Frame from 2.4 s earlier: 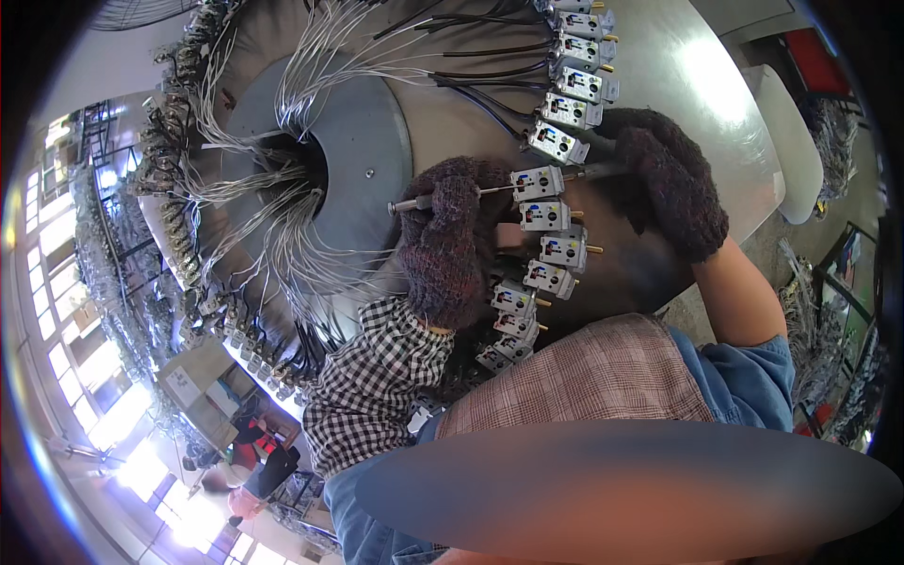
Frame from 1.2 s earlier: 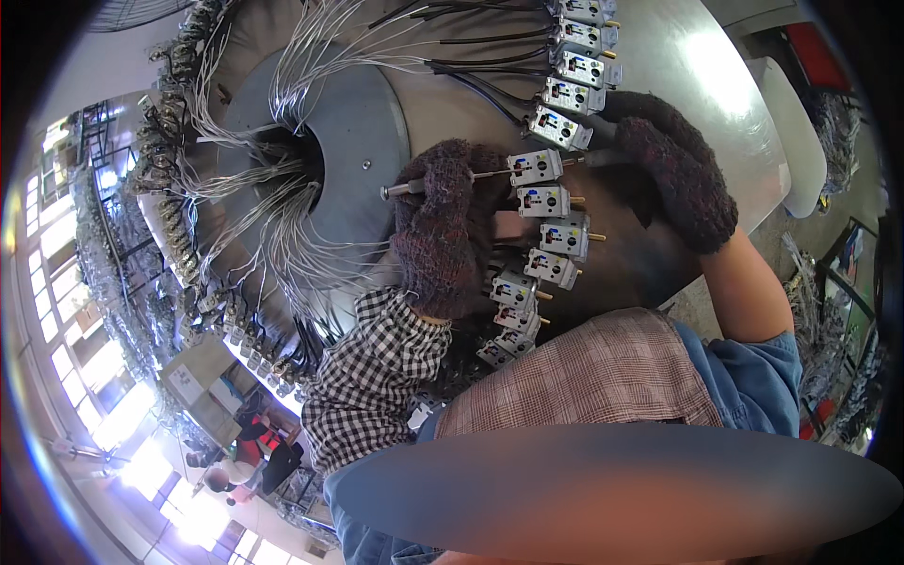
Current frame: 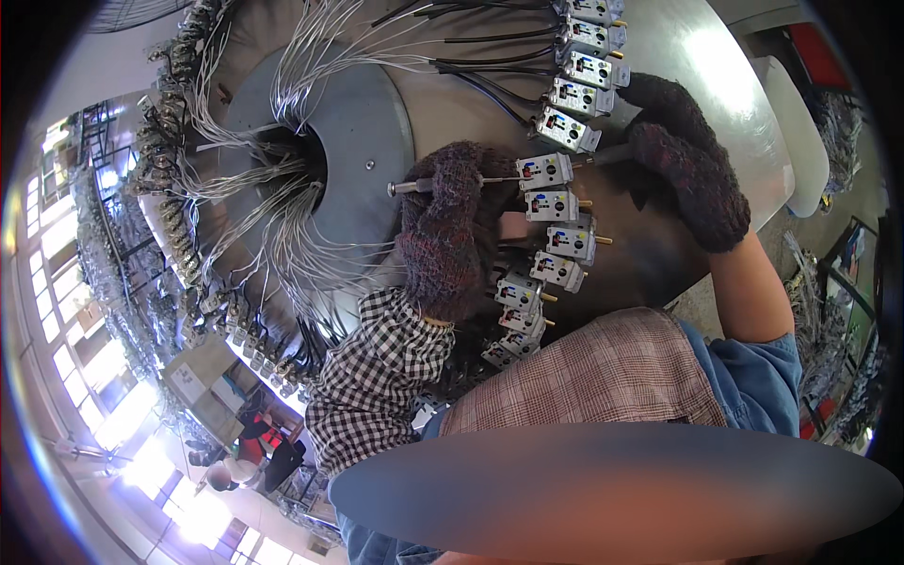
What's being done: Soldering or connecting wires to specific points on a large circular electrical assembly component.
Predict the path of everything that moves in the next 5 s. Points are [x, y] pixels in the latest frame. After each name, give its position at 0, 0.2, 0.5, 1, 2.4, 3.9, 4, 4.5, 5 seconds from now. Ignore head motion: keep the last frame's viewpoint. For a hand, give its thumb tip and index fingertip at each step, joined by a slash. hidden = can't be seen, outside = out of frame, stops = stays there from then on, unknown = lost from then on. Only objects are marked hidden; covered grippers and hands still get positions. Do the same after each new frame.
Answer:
slim screwdriver with metal end cap: [441, 184] [441, 184] [443, 182] [437, 217] [442, 207] stops
small gray-handled screwdriver: [616, 153] [617, 153] [617, 152] [631, 201] [618, 198] stops
left hand: [424, 162]/[480, 150] [428, 161]/[484, 150] [445, 158]/[502, 151] [456, 186]/[494, 187] [456, 186]/[476, 177] [462, 186]/[484, 175] [463, 185]/[485, 177] [466, 189]/[484, 178] [459, 188]/[482, 180]
right hand: [640, 128]/[622, 86] [635, 125]/[619, 88] [639, 128]/[620, 78] [657, 190]/[658, 129] [650, 180]/[627, 139] [644, 166]/[614, 149] [643, 159]/[612, 144] [642, 164]/[615, 141] [642, 174]/[622, 132]

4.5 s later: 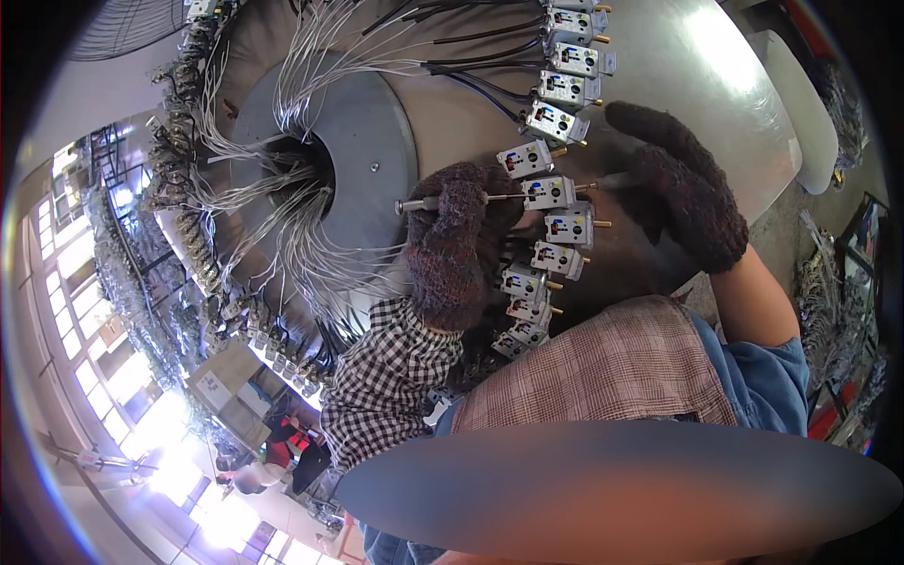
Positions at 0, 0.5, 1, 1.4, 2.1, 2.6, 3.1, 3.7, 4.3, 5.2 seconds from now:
slim screwdriver with metal end cap: [448, 202] [447, 204] [447, 204] [444, 215] [467, 227] [469, 223] [472, 220] [473, 219] [473, 221] [460, 240]
small gray-handled screwdriver: [620, 179] [618, 180] [619, 182] [637, 186] [642, 222] [639, 219] [644, 215] [642, 220] [644, 219] [626, 263]
left hand: [468, 186]/[486, 174] [461, 185]/[484, 176] [460, 185]/[483, 178] [465, 192]/[503, 184] [494, 207]/[517, 205] [489, 194]/[530, 188] [486, 193]/[526, 186] [488, 195]/[528, 185] [487, 195]/[526, 189] [477, 220]/[516, 221]
right hand: [640, 149]/[612, 128] [639, 159]/[619, 118] [645, 150]/[620, 131] [668, 170]/[640, 143] [667, 221]/[653, 167] [662, 232]/[646, 187] [671, 196]/[654, 167] [675, 212]/[657, 157] [672, 209]/[654, 163] [647, 271]/[650, 215]

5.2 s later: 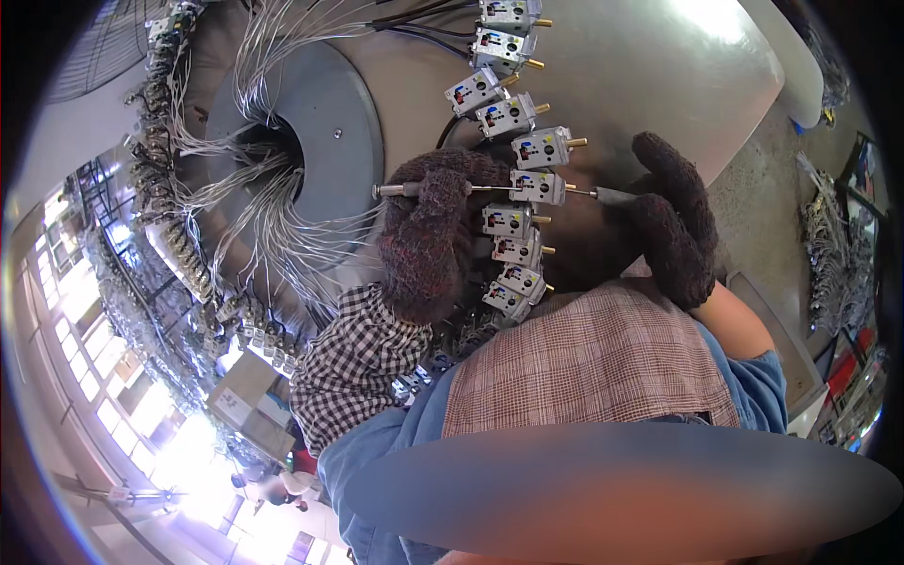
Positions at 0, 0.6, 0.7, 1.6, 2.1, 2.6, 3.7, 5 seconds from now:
slim screwdriver with metal end cap: [429, 189] [428, 180] [425, 179] [430, 177] [430, 174] [427, 173] [427, 174] [418, 215]
small gray-handled screwdriver: [617, 198] [606, 192] [601, 192] [605, 190] [605, 191] [604, 190] [605, 188] [588, 219]
left hand: [443, 164]/[488, 164] [440, 155]/[488, 157] [441, 150]/[489, 154] [449, 155]/[487, 158] [445, 151]/[484, 147] [444, 149]/[482, 143] [445, 150]/[482, 139] [428, 198]/[482, 189]
right hand: [641, 202]/[635, 145] [622, 200]/[622, 146] [625, 201]/[619, 148] [637, 167]/[609, 147] [631, 173]/[616, 136] [632, 182]/[618, 144] [632, 191]/[617, 140] [617, 222]/[608, 163]

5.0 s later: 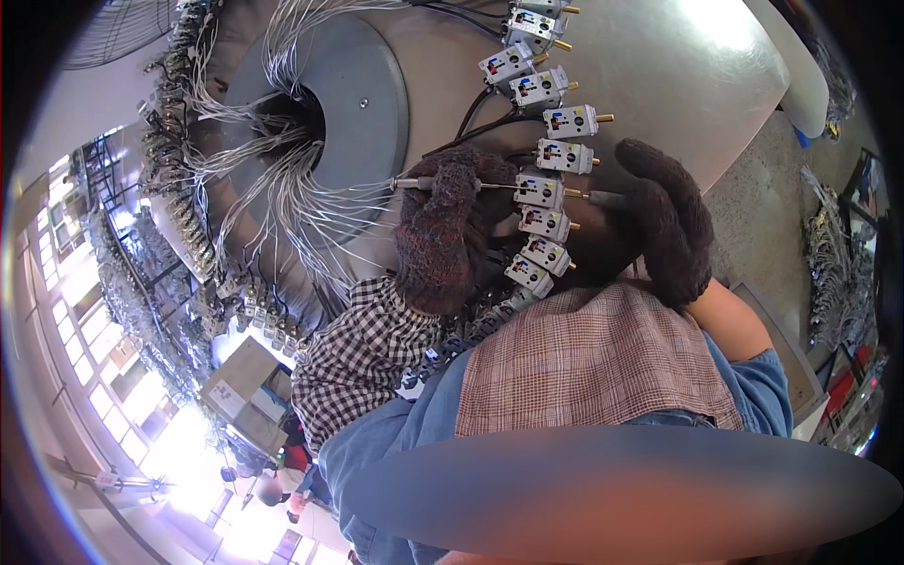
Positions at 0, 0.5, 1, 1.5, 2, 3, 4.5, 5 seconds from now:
slim screwdriver with metal end cap: [444, 184] [444, 183] [449, 182] [444, 179] [444, 179] [443, 179] [411, 57] outside
small gray-handled screwdriver: [609, 199] [610, 196] [611, 195] [608, 198] [608, 198] [607, 198] [558, 0] outside
left hand: [456, 164]/[507, 164] [460, 162]/[513, 155] [465, 165]/[507, 151] [460, 153]/[504, 167] [457, 163]/[504, 162] [455, 159]/[497, 170] [436, 46]/[453, 17] outside
right hand: [638, 201]/[628, 147] [633, 199]/[621, 151] [638, 178]/[620, 147] [629, 219]/[616, 167] [634, 206]/[624, 155] [633, 209]/[628, 151] [544, 15]/outside outside

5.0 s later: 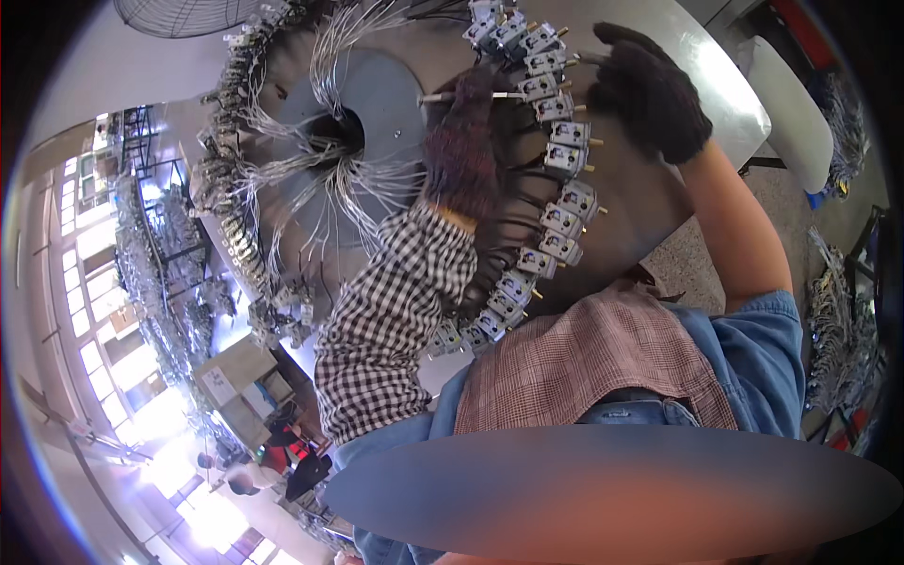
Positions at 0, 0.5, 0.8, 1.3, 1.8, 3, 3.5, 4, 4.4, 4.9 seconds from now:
slim screwdriver with metal end cap: [460, 96] [469, 121] [475, 121] stops
small gray-handled screwdriver: [599, 59] [616, 116] stops
left hand: [474, 82]/[499, 84] [485, 104]/[509, 102] [491, 102]/[515, 109] [490, 107]/[509, 104] [492, 101]/[515, 105] [493, 104]/[525, 109] [491, 98]/[530, 108] [497, 107]/[519, 108] [496, 105]/[520, 108] [496, 106]/[526, 112]
right hand: [604, 75]/[598, 44] [634, 99]/[620, 73] [635, 103]/[621, 77] [638, 108]/[619, 74] [641, 105]/[619, 78] [643, 88]/[620, 66] [632, 95]/[613, 82] [630, 80]/[611, 86] [634, 84]/[613, 82] [637, 95]/[618, 78]

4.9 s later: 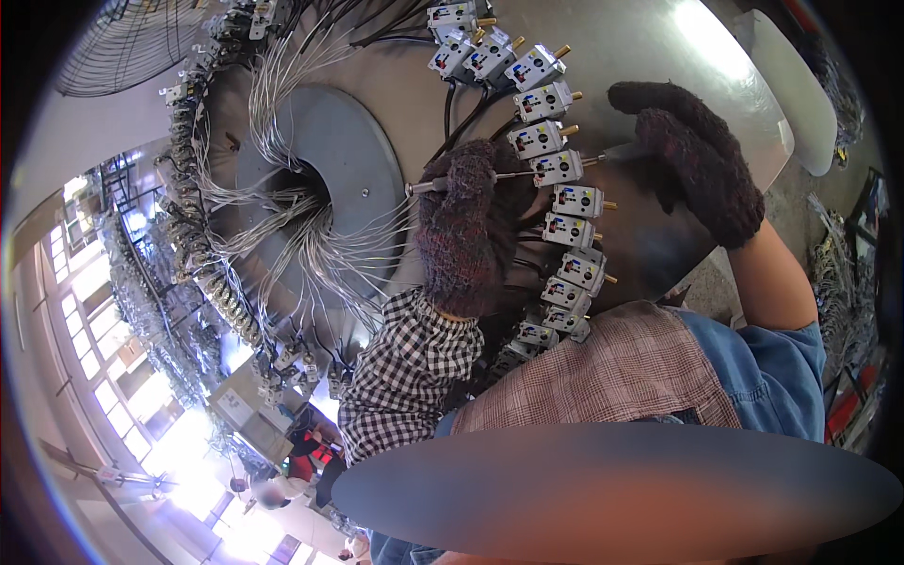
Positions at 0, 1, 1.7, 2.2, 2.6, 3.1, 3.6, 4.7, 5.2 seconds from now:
slim screwdriver with metal end cap: [456, 182] [458, 183] [458, 183] [461, 183] [463, 183] [461, 180] [464, 182] [473, 205] [490, 202]
small gray-handled screwdriver: [624, 151] [627, 152] [628, 151] [628, 153] [628, 156] [630, 152] [629, 154] [672, 196] [655, 216]
left hand: [475, 157]/[512, 155] [479, 160]/[513, 153] [479, 153]/[514, 156] [479, 158]/[506, 153] [483, 161]/[507, 154] [480, 153]/[511, 154] [482, 159]/[508, 155] [486, 181]/[514, 175] [512, 183]/[540, 179]
right hand: [649, 128]/[623, 99] [650, 122]/[624, 90] [655, 131]/[626, 89] [659, 117]/[626, 99] [655, 117]/[621, 112] [660, 124]/[627, 103] [652, 115]/[618, 117] [700, 179]/[678, 137] [684, 207]/[669, 161]

